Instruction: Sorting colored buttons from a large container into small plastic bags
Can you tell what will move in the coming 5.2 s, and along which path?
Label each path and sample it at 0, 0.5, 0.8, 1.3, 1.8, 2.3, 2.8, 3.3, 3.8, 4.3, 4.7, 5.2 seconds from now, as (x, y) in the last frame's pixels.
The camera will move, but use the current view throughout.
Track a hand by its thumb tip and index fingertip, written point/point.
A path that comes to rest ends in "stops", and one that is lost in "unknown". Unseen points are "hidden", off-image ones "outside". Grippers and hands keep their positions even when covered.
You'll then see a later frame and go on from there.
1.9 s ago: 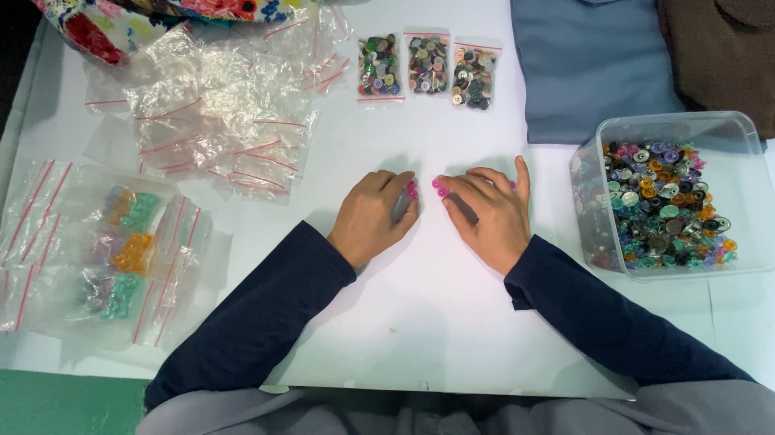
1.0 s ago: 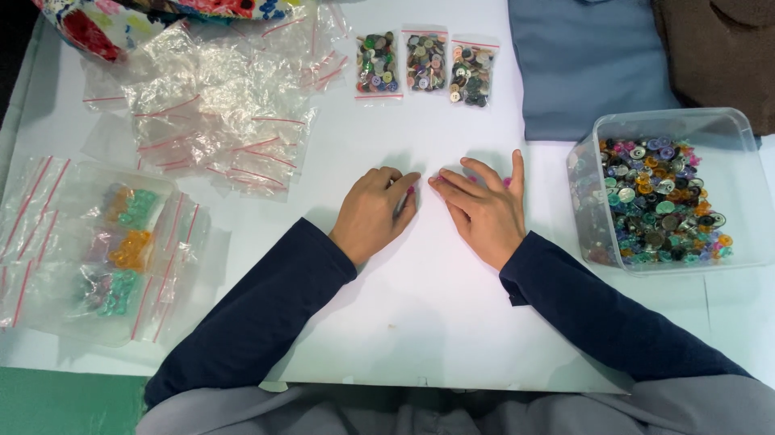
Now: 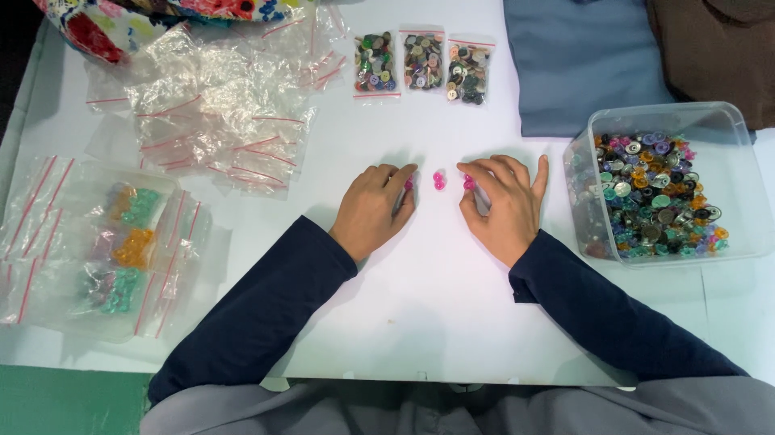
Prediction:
pink button: hidden hidden hidden hidden hidden hidden hidden hidden (712, 162) (665, 154) (411, 167) (365, 195)
pink button: hidden hidden hidden hidden hidden hidden hidden hidden (706, 161) (673, 173) (443, 203) (376, 186)
left hand: (409, 191)/(413, 169) (418, 190)/(423, 163) (557, 201)/(567, 168) (612, 167)/(620, 148) (624, 172)/(622, 157) (663, 138)/(683, 133) (671, 135)/(685, 134) (721, 136)/(706, 114) (738, 171)/(719, 159) (677, 167)/(687, 145) (408, 171)/(412, 153) (370, 201)/(365, 187)
right hand: (469, 192)/(460, 169) (470, 194)/(466, 172) (603, 205)/(622, 168) (696, 177)/(691, 129) (659, 178)/(659, 139) (729, 151)/(704, 122) (729, 162)/(712, 123) (667, 174)/(667, 162) (676, 178)/(678, 158) (650, 178)/(651, 167) (442, 208)/(436, 197) (385, 187)/(378, 180)

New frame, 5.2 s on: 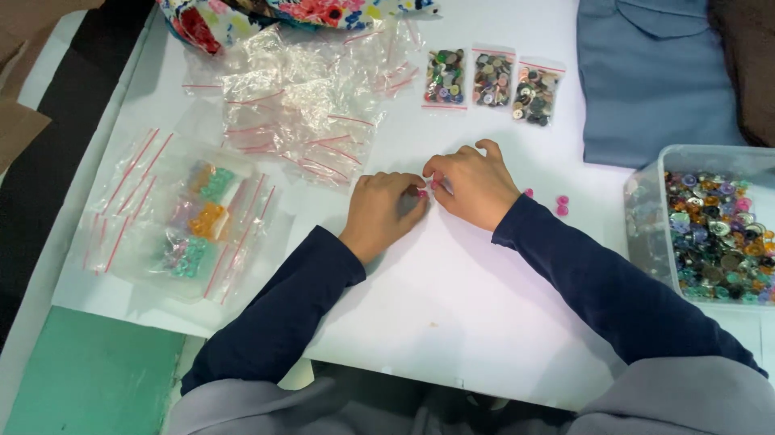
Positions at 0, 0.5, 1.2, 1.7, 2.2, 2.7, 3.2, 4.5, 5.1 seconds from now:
small clear zip bag: hidden (347, 140) (347, 140) (356, 145) (382, 150) (384, 163) (402, 172) (396, 185) (385, 175)
pink button: (423, 193) (413, 192) hidden hidden (416, 200) (416, 200) (416, 200) (416, 200) (411, 214)
pink button: (434, 186) (420, 190) hidden hidden (420, 193) (420, 193) (420, 193) (420, 193) (414, 208)
left hand: (426, 200)/(423, 186) (406, 191)/(402, 174) (347, 173)/(351, 171) (356, 171)/(358, 165) (367, 161)/(366, 136) (385, 165)/(363, 139) (395, 166)/(403, 163) (392, 156)/(419, 171) (366, 142)/(402, 149)
right hand: (441, 189)/(434, 182) (418, 173)/(416, 155) (365, 171)/(363, 158) (386, 169)/(380, 153) (399, 144)/(396, 143) (391, 152)/(389, 149) (418, 153)/(413, 142) (430, 166)/(418, 147) (429, 201)/(426, 201)

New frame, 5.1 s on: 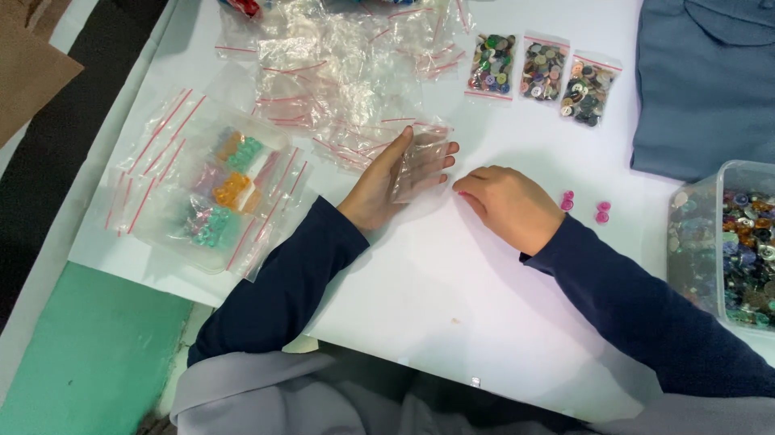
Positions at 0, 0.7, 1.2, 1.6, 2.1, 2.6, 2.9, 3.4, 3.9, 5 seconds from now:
small clear zip bag: (421, 163) (446, 195) (430, 173) (485, 208) (487, 190) (473, 181) (478, 185) (489, 202) (482, 182) (485, 186)
pink button: (446, 206) (438, 222) (435, 202) (481, 229) hidden hidden hidden hidden hidden hidden
pink button: (450, 200) (442, 216) (441, 196) (489, 225) hidden hidden hidden hidden hidden hidden
pair of pink buttons: (504, 185) (504, 185) (523, 185) (543, 185) (487, 215) hidden hidden hidden hidden hidden
pair of pink buttons: (540, 197) (540, 197) (540, 197) (540, 197) (540, 197) (546, 180) (551, 167) (478, 218) hidden hidden
pair of pink buttons: (567, 201) (567, 201) (567, 201) (567, 201) (567, 201) (567, 201) (567, 201) (567, 201) (545, 205) hidden
left hand: (408, 126)/(442, 137) (439, 162)/(473, 171) (414, 137)/(455, 145) (484, 186)/(523, 197) (482, 159)/(520, 167) (461, 145)/(503, 160) (473, 152)/(509, 167) (491, 177)/(525, 190) (473, 148)/(514, 160) (479, 153)/(515, 170)
right hand: (463, 194)/(459, 194) (507, 157)/(489, 146) (499, 197)/(496, 194) (538, 191)/(527, 175) (557, 169)/(554, 156) (530, 208)/(520, 196) (560, 178)/(551, 164) (546, 184)/(544, 168) (553, 211)/(549, 205) (589, 219)/(588, 217)

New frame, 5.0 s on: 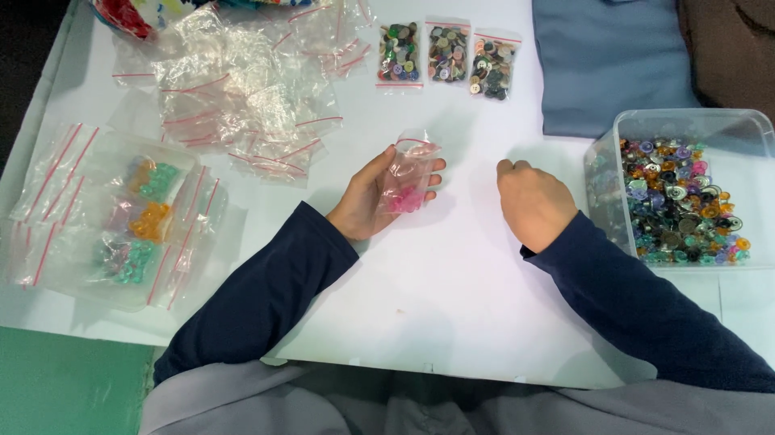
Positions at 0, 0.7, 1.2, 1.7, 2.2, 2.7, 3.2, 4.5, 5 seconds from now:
small clear zip bag: (408, 175) (415, 184) (420, 172) (453, 147) (442, 160) (450, 153) (451, 151) (448, 142) (431, 140)
left hand: (392, 144)/(434, 155) (402, 156)/(439, 162) (394, 135)/(440, 161) (421, 180)/(426, 168) (422, 187)/(419, 182) (426, 183)/(422, 178) (433, 192)/(428, 178) (428, 181)/(424, 161) (424, 182)/(416, 162)
right hand: (517, 191)/(516, 189) (450, 144)/(445, 128) (411, 200)/(410, 190) (438, 165)/(435, 161) (433, 179)/(431, 170) (434, 177)/(431, 164) (439, 172)/(436, 160) (432, 180)/(429, 169) (446, 170)/(444, 171)

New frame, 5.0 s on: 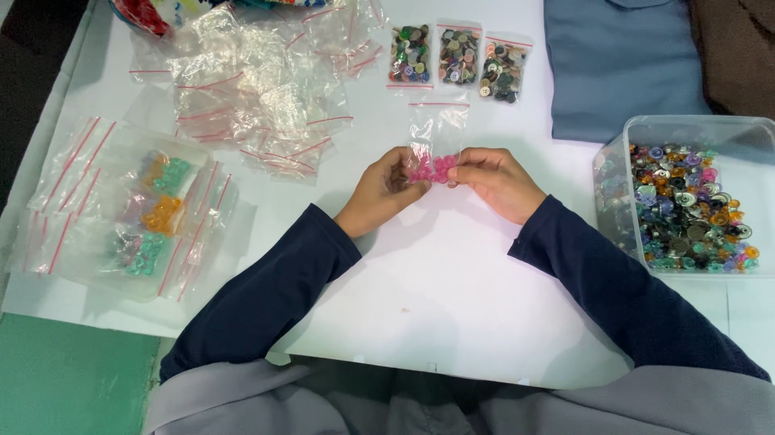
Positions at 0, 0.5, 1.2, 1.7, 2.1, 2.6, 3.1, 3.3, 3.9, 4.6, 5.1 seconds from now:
small clear zip bag: (436, 143) (437, 153) (438, 148) (438, 152) (437, 159) (439, 171) (455, 149) (456, 151) (459, 165) (458, 157) (451, 158)
left hand: (428, 184)/(421, 164) (438, 197)/(434, 185) (437, 193)/(436, 180) (435, 187)/(432, 179) (432, 189)/(430, 183) (432, 189)/(428, 181) (436, 185)/(433, 173) (435, 186)/(433, 175) (441, 192)/(434, 182) (435, 178)/(436, 174) (429, 175)/(430, 178)
right hand: (450, 173)/(448, 173) (444, 181)/(444, 183) (446, 173)/(437, 166) (444, 175)/(439, 171) (441, 179)/(438, 170) (442, 182)/(438, 171) (450, 170)/(446, 161) (444, 174)/(437, 160) (437, 176)/(434, 175) (437, 171)/(434, 167) (444, 171)/(446, 153)

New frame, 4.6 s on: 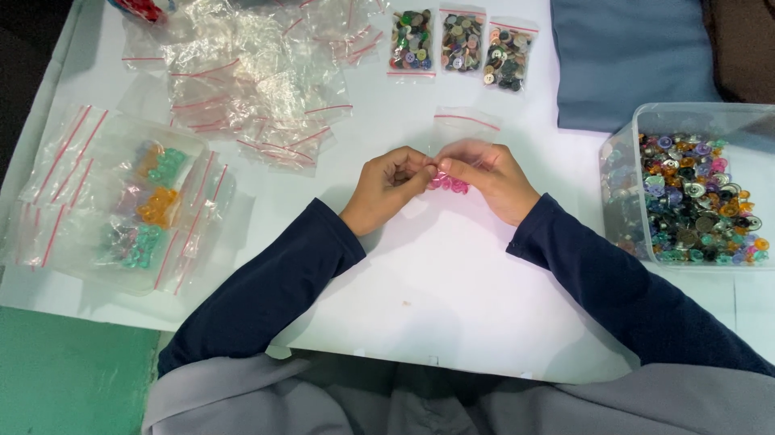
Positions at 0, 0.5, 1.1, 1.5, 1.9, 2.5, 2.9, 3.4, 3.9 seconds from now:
small clear zip bag: (460, 151) (453, 152) (450, 149) (446, 149) (450, 147) (436, 170) (434, 185) (437, 190) (440, 189)
left hand: (436, 173)/(437, 168) (430, 170)/(431, 172) (429, 169)/(429, 172) (426, 166)/(422, 172) (427, 160)/(426, 167) (425, 156)/(424, 154) (426, 164)/(421, 170) stops
right hand: (438, 165)/(435, 161) (446, 166)/(447, 147) (447, 163)/(446, 145) (447, 169)/(447, 148) (448, 173)/(448, 152) (442, 196)/(436, 170) (456, 152)/(441, 162) (453, 154)/(445, 173) (457, 153)/(450, 177)

